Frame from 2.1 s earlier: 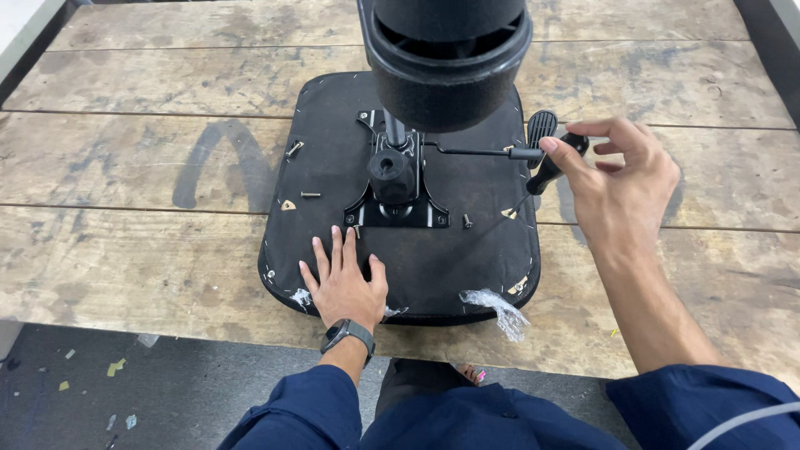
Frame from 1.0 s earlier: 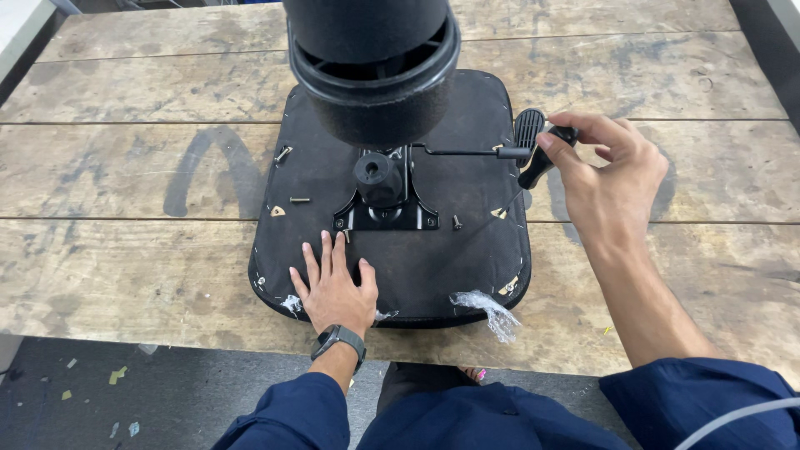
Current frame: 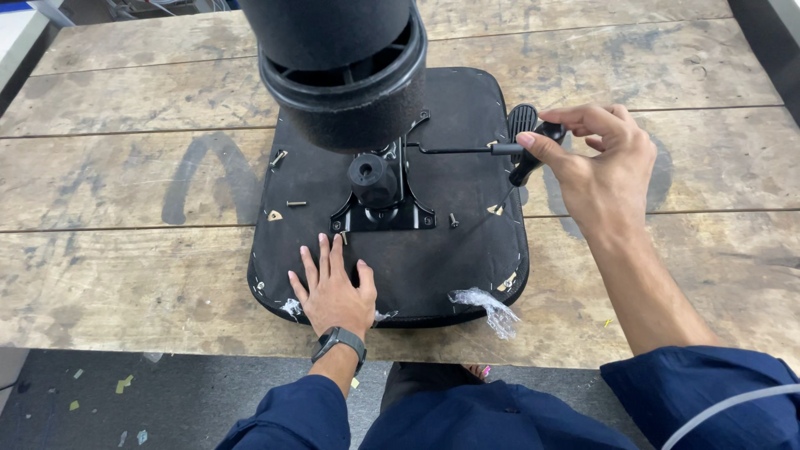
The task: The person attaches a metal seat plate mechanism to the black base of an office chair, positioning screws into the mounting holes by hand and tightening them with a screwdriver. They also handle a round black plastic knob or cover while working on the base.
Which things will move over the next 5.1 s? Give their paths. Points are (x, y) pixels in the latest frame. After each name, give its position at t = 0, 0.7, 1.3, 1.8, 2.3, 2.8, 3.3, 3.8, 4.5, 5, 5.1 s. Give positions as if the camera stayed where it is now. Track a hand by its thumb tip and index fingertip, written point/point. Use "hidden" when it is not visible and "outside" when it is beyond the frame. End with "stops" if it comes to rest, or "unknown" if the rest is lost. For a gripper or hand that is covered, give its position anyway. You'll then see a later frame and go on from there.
right hand: (520, 141)/(546, 119) (533, 146)/(539, 122) (526, 151)/(541, 125) (530, 149)/(544, 124) (522, 153)/(519, 128) (532, 135)/(551, 122) (535, 142)/(555, 121) (554, 140)/(557, 110) (554, 146)/(564, 119) (550, 153)/(550, 120) (556, 149)/(555, 109)

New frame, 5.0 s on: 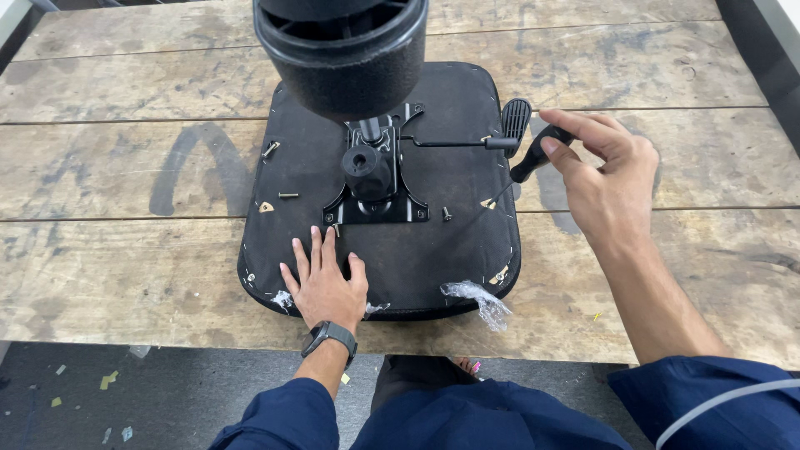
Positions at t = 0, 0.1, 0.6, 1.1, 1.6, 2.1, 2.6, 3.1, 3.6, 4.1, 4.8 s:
right hand: (546, 147)/(546, 114) (551, 143)/(551, 103) (566, 133)/(582, 117) (553, 121)/(568, 116) (546, 125)/(555, 130) (553, 132)/(565, 149) (552, 151)/(556, 151) (548, 159)/(551, 152) (540, 139)/(558, 162) (519, 135)/(560, 161) (501, 117)/(521, 136)

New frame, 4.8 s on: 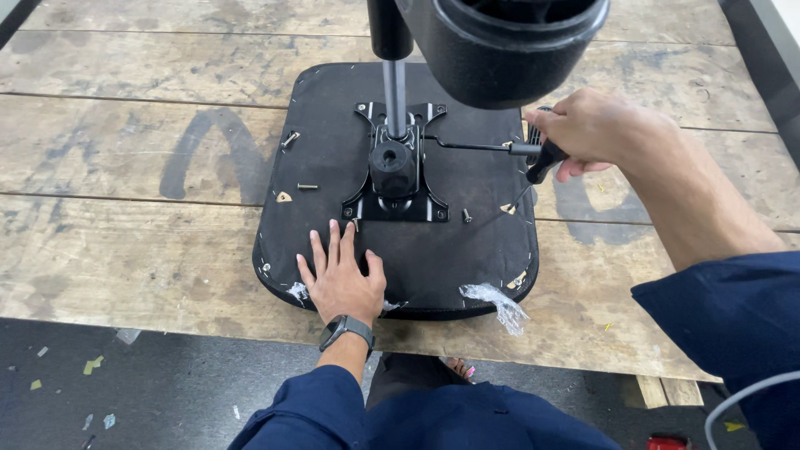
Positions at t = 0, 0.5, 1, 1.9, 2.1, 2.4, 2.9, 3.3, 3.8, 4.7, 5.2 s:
right hand: (532, 123)/(548, 143) (546, 120)/(565, 146) (535, 173)/(534, 135) (535, 127)/(556, 138) (550, 143)/(553, 149) (562, 170)/(548, 152) (555, 134)/(563, 154) (547, 161)/(538, 133) (563, 153)/(528, 156) (548, 140)/(563, 142) (546, 144)/(552, 130)

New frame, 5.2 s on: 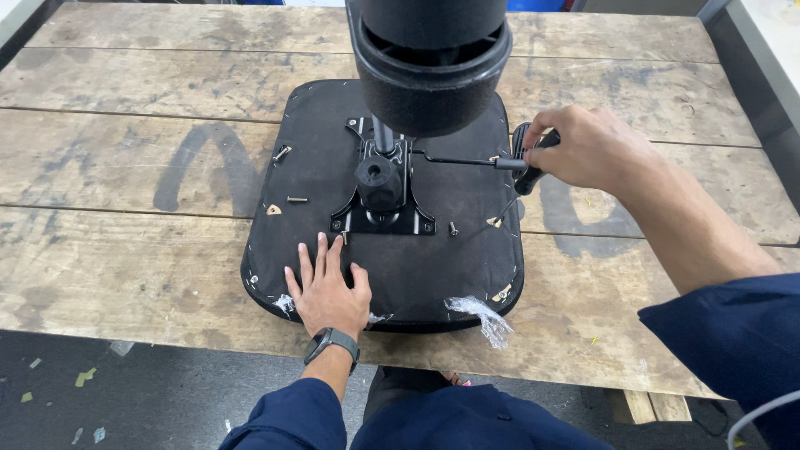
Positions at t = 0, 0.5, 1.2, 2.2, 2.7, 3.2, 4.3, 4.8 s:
black-handled screwdriver: (529, 179) (537, 181) (536, 182) (534, 182) (537, 181) (539, 181) (543, 188) (536, 173)
right hand: (526, 161)/(532, 148) (543, 169)/(546, 153) (528, 152)/(550, 167) (535, 156)/(543, 159) (544, 153)/(552, 163) (539, 155)/(549, 160) (548, 177)/(550, 158) (541, 176)/(547, 152)

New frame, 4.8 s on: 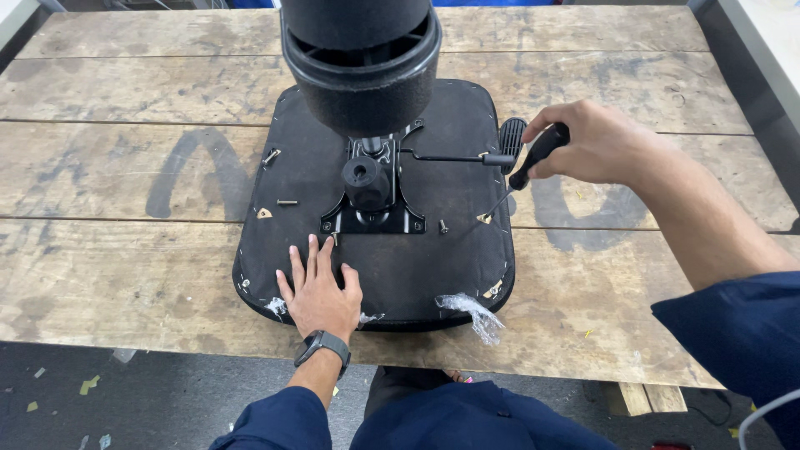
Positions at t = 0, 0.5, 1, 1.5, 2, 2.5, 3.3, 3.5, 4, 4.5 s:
right hand: (530, 172)/(537, 147) (525, 148)/(543, 155) (521, 149)/(544, 155) (528, 165)/(535, 148) (526, 177)/(535, 147) (521, 157)/(541, 148) (517, 161)/(534, 147) (521, 157)/(524, 148) (519, 171)/(519, 141) (517, 152)/(532, 143)

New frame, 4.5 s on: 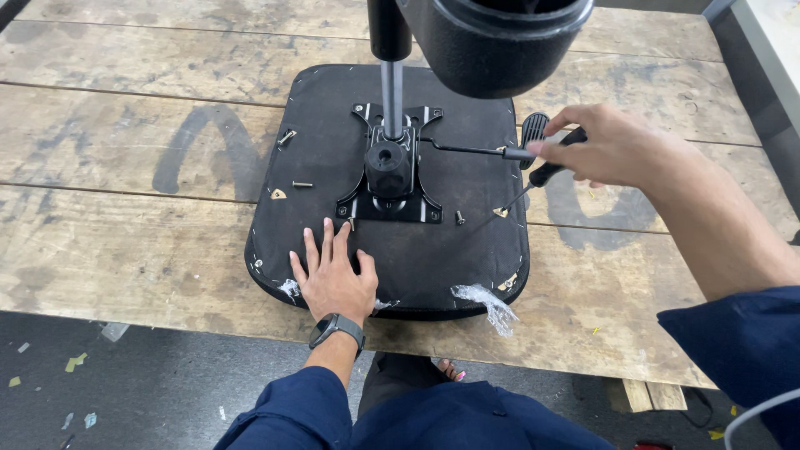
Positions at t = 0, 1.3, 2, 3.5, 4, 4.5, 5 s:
black-handled screwdriver: (546, 170) (554, 170) (557, 172) (549, 170) (554, 167) (551, 159) (550, 154)
right hand: (542, 147)/(556, 139) (556, 139)/(580, 143) (552, 170)/(576, 151) (558, 152)/(588, 118) (560, 147)/(582, 117) (560, 138)/(576, 114) (555, 128)/(574, 116)

